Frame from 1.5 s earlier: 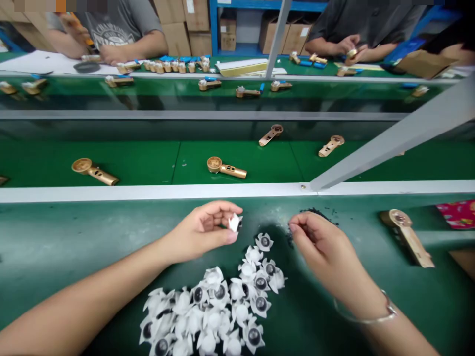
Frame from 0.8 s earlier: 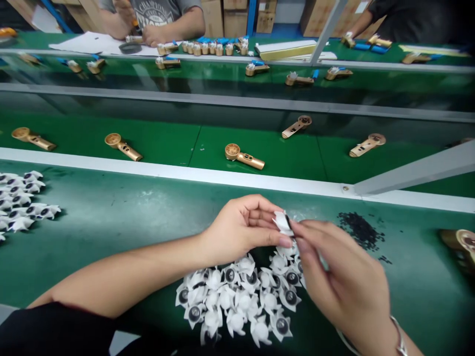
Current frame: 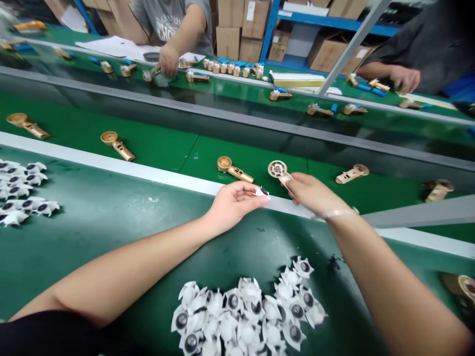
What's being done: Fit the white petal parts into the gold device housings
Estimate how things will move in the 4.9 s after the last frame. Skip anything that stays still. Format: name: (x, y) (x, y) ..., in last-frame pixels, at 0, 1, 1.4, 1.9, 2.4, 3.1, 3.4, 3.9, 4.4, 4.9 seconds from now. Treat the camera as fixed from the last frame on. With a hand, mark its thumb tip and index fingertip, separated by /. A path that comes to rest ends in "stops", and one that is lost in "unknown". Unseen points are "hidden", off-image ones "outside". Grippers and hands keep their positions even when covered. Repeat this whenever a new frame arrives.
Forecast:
white petal fan blade: (262, 193) (272, 218) (271, 217) hidden hidden hidden hidden hidden hidden hidden
white petal fan blade: hidden hidden hidden hidden (251, 234) (244, 224) (257, 218) (288, 249) (285, 233) (270, 191)
gold fan housing: (282, 175) (283, 225) (276, 226) (279, 179) (182, 158) stops
gold fan housing: (353, 174) (353, 174) (353, 174) (353, 174) (353, 174) (353, 174) (353, 174) (353, 174) (353, 174) (242, 151)
left hand: (271, 203)/(262, 194) (284, 235)/(268, 220) (287, 230)/(271, 225) (266, 292)/(279, 255) (270, 265)/(277, 247) (272, 250)/(277, 235) (281, 243)/(285, 224) (312, 292)/(304, 253) (303, 263)/(296, 233) (277, 207)/(276, 182)
right hand: (281, 177)/(286, 190) (297, 237)/(293, 224) (297, 238)/(292, 228) (276, 183)/(286, 167) (354, 283)/(350, 279) (348, 280)/(339, 273) (347, 273)/(341, 273) (310, 263)/(305, 263) (306, 264)/(291, 251) (256, 157)/(251, 137)

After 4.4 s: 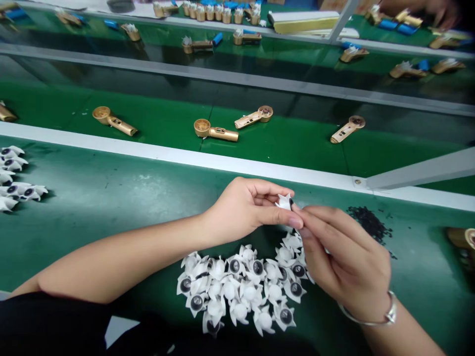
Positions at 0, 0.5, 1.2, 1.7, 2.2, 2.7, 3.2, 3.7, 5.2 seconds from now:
white petal fan blade: (285, 203) (268, 157) (296, 184) (289, 193) (217, 145) (158, 106) stops
white petal fan blade: hidden hidden hidden hidden hidden (239, 261) (239, 213) (292, 218) (277, 165)
gold fan housing: (254, 117) (236, 117) hidden hidden (282, 148) (142, 114) stops
gold fan housing: (347, 129) (347, 129) (347, 129) (347, 129) (347, 129) (347, 129) (347, 129) (347, 129) (298, 181)
left hand: (305, 227)/(297, 198) (275, 170)/(275, 144) (307, 216)/(307, 175) (299, 223)/(304, 186) (262, 235)/(269, 198) (259, 259)/(257, 266) (261, 235)/(265, 214) (313, 236)/(315, 210) (290, 181)/(290, 145)
right hand: (308, 228)/(292, 216) (253, 123)/(245, 99) (311, 213)/(312, 163) (306, 217)/(307, 158) (271, 138)/(275, 143) (357, 238)/(351, 235) (345, 236)/(336, 235) (332, 232)/(328, 233) (299, 195)/(311, 153)

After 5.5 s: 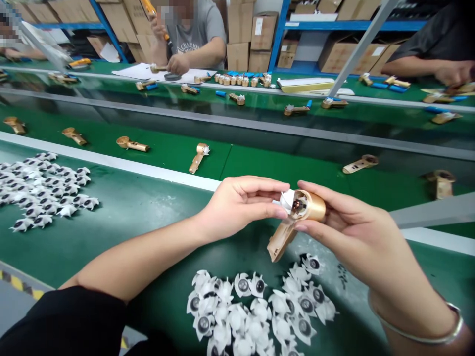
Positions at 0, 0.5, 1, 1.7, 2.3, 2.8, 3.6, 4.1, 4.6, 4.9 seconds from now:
white petal fan blade: (287, 201) (285, 211) (205, 148) stops
white petal fan blade: (312, 264) (312, 264) (312, 264) (290, 246) (302, 270) (294, 234) (272, 192) (277, 200) (277, 194) hidden
gold fan housing: (298, 218) (295, 224) (196, 151) stops
gold fan housing: (360, 164) (360, 164) (360, 164) (360, 164) (360, 164) (360, 164) (268, 184) (247, 192) (254, 191) (282, 175)
left hand: (289, 221)/(291, 191) (291, 226)/(291, 203) (285, 245)/(306, 247) (291, 261)/(298, 238) (308, 292)/(308, 267) (298, 248)/(297, 231) (277, 201)/(273, 188) (281, 214)/(273, 194) (281, 200)/(268, 189) (250, 292)/(269, 268)
right hand: (295, 223)/(299, 185) (294, 229)/(289, 195) (299, 166)/(307, 170) (357, 289)/(347, 282) (318, 273)/(314, 277) (309, 252)/(296, 235) (287, 202)/(294, 210) (288, 215)/(298, 227) (290, 203)/(292, 207) (294, 179)/(305, 177)

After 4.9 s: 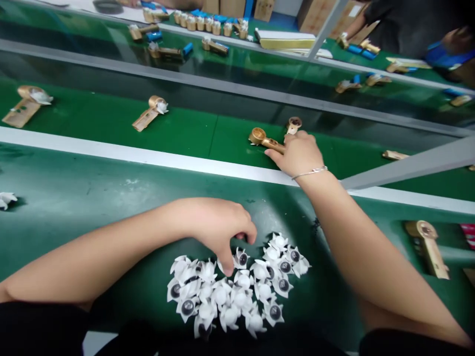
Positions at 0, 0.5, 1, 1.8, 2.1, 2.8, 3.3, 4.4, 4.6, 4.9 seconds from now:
white petal fan blade: (241, 258) (252, 221) (260, 217) (267, 213) (262, 202) (261, 173) (264, 180) (262, 177) (262, 161) hidden
gold fan housing: (266, 140) (145, 119) stops
gold fan housing: (293, 127) (293, 127) (293, 127) (293, 127) (293, 127) (246, 123) (282, 175) (284, 183) (275, 160) (266, 140)
left hand: (233, 270)/(250, 242) (248, 229)/(251, 220) (256, 224)/(261, 215) (266, 226)/(266, 215) (267, 214)/(262, 205) (268, 187)/(259, 169) (272, 196)/(263, 175) (274, 187)/(261, 172) (264, 179)/(247, 156) (234, 269)/(250, 242)
right hand: (274, 149)/(285, 147) (330, 241)/(326, 239) (318, 234)/(315, 234) (276, 215)/(272, 217) (278, 221)/(263, 210) (246, 133)/(247, 135) (273, 188)/(269, 181) (275, 199)/(267, 176) (267, 170)/(265, 155) (276, 149)/(284, 140)

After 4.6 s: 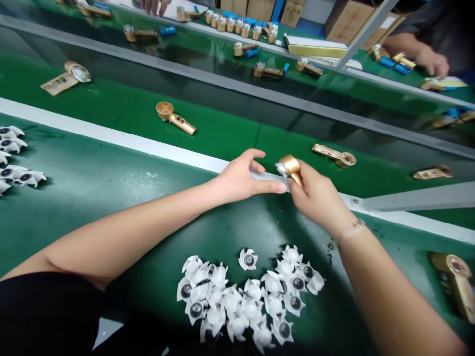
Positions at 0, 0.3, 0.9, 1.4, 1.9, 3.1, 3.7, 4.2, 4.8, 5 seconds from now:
white petal fan blade: (249, 259) (249, 259) (274, 230) (283, 223) (285, 218) (284, 180) (289, 192) (289, 195) (305, 161) (330, 148)
gold fan housing: (292, 169) (283, 147) (254, 140) stops
gold fan housing: (334, 155) (334, 155) (334, 155) (334, 155) (334, 155) (315, 183) (297, 205) (303, 205) (311, 174) (324, 159)
left hand: (289, 190)/(269, 164) (248, 278)/(265, 252) (271, 241)/(275, 229) (286, 245)/(285, 220) (286, 247)/(285, 216) (289, 201)/(286, 174) (291, 217)/(302, 182) (295, 215)/(298, 193) (279, 239)/(309, 245) (278, 254)/(293, 260)
right hand: (287, 180)/(285, 164) (299, 159)/(307, 150) (343, 265)/(334, 257) (305, 229)/(300, 232) (296, 221)/(292, 223) (311, 194)/(326, 166) (301, 215)/(303, 178) (299, 218)/(305, 179) (316, 158)/(321, 151) (343, 209)/(342, 207)

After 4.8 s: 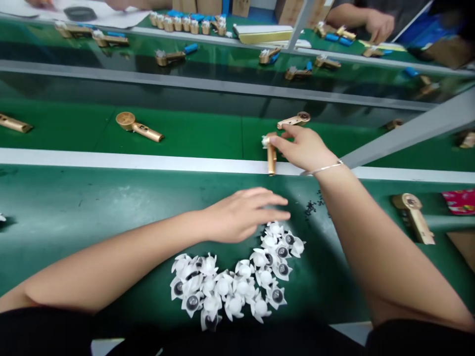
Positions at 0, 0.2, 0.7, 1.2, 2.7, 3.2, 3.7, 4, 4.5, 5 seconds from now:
white petal fan blade: (265, 141) (282, 125) stops
white petal fan blade: (275, 228) (271, 223) (258, 212) (268, 198) (265, 205) (256, 182) (247, 171) (255, 177) (252, 182) (253, 180)
gold fan housing: (272, 152) (279, 136) stops
gold fan housing: (294, 121) (294, 121) (294, 121) (294, 121) (294, 121) (294, 121) (226, 113) (278, 170) (265, 188) (265, 190)
left hand: (257, 219)/(282, 216) (259, 233)/(274, 234) (256, 219)/(260, 208) (274, 213)/(267, 196) (267, 230)/(265, 200) (265, 197)/(255, 183) (254, 187)/(251, 172) (261, 195)/(261, 175) (259, 196)/(261, 177) (261, 193)/(254, 170)
right hand: (275, 137)/(281, 130) (308, 177)/(308, 176) (318, 232)/(310, 230) (306, 211)/(305, 216) (277, 205)/(273, 206) (271, 173)/(261, 166) (234, 123)/(235, 106) (283, 167)/(285, 146) (271, 193)/(265, 164) (266, 186)/(260, 161)

